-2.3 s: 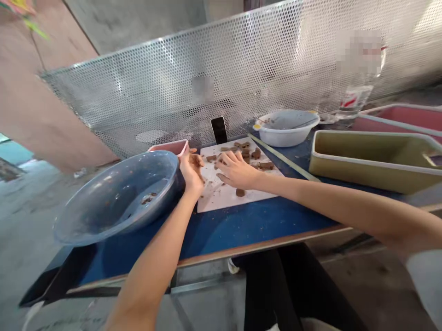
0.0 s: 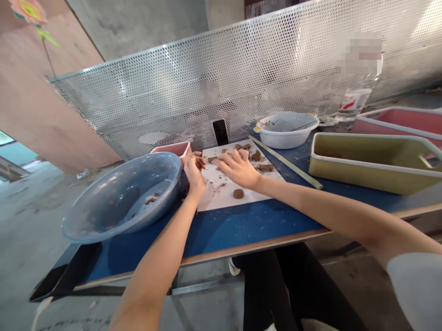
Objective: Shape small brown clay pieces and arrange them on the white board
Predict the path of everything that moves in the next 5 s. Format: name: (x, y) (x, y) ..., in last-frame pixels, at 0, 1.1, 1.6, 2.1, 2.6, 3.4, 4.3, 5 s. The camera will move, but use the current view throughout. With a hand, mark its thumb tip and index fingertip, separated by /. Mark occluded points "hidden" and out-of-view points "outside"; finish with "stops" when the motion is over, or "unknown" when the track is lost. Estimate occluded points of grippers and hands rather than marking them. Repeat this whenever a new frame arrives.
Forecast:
small brown clay strip: (200, 163) (206, 164) (207, 164) (209, 166) (210, 166) (210, 166) (202, 164) (203, 164)
left hand: (193, 153)/(199, 155) (202, 155)/(206, 159) (203, 156)/(207, 159) (206, 157)/(210, 160) (206, 157)/(210, 160) (207, 156)/(211, 160) (195, 155)/(200, 157) (195, 154)/(200, 157)
right hand: (222, 169)/(213, 163) (235, 195)/(238, 195) (238, 196)/(243, 194) (242, 193)/(233, 192) (237, 197)/(236, 193) (240, 196)/(239, 191) (219, 175)/(217, 167) (221, 172)/(216, 164)

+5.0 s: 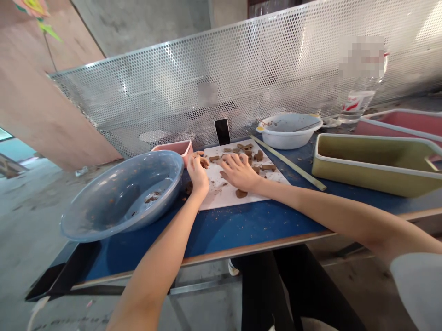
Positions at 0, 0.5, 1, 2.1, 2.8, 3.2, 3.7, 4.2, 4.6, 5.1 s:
left hand: (197, 152)/(202, 155) (198, 154)/(202, 155) (199, 155)/(203, 155) (203, 154)/(206, 156) (203, 154)/(206, 156) (206, 155)/(209, 158) stops

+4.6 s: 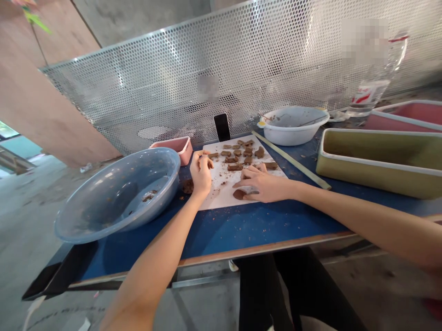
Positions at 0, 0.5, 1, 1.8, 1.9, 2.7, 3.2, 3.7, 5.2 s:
rounded brown clay piece: (240, 194) (239, 195) (239, 193) (238, 194) (238, 194) (240, 194) (241, 195) (242, 169) (245, 171)
small brown clay strip: (210, 164) (209, 164) (210, 164) (211, 165) (211, 165) (213, 166) (214, 166) hidden (230, 169)
left hand: (206, 154)/(208, 156) (205, 154)/(207, 156) (206, 156)/(209, 156) (207, 155)/(211, 157) (207, 156)/(211, 157) (209, 156)/(212, 157) (211, 156)/(214, 158) (238, 165)/(238, 166) (246, 171)/(236, 159)
right hand: (241, 197)/(235, 190) (241, 198)/(241, 193) (236, 199)/(237, 196) (238, 200)/(237, 195) (237, 199)/(237, 196) (239, 198)/(242, 193) (242, 199)/(241, 192) (242, 175)/(243, 167) (242, 178)/(239, 166)

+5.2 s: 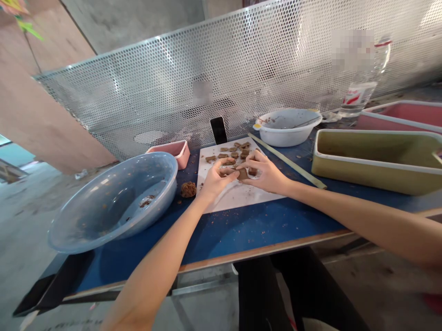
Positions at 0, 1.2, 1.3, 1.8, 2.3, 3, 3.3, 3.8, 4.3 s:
left hand: (244, 173)/(234, 162) (242, 175)/(234, 161) (243, 178)/(235, 162) (245, 179)/(237, 164) stops
right hand: (240, 180)/(236, 169) (240, 186)/(236, 166) (241, 186)/(233, 170) (240, 186)/(236, 173) (240, 179)/(239, 169) (241, 174)/(243, 177) (240, 173)/(242, 178) (240, 173)/(243, 177) (241, 187)/(236, 177)

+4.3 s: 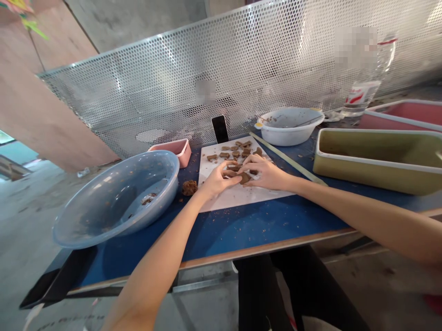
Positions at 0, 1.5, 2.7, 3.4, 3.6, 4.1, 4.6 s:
left hand: (245, 180)/(239, 165) (242, 172)/(236, 163) (241, 170)/(234, 162) (244, 175)/(238, 164) (245, 176)/(239, 165) stops
right hand: (242, 185)/(237, 176) (239, 180)/(238, 165) (239, 178)/(239, 166) (242, 186)/(236, 175) (239, 184)/(241, 172) (240, 183)/(237, 174) (240, 185)/(236, 173)

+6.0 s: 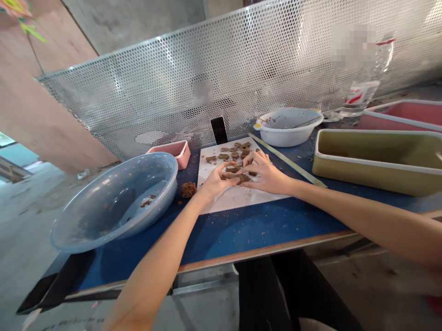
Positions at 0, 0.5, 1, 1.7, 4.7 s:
right hand: (240, 184)/(236, 176) (239, 184)/(237, 174) (241, 187)/(240, 178) (241, 188)/(241, 174) (247, 166)/(231, 151)

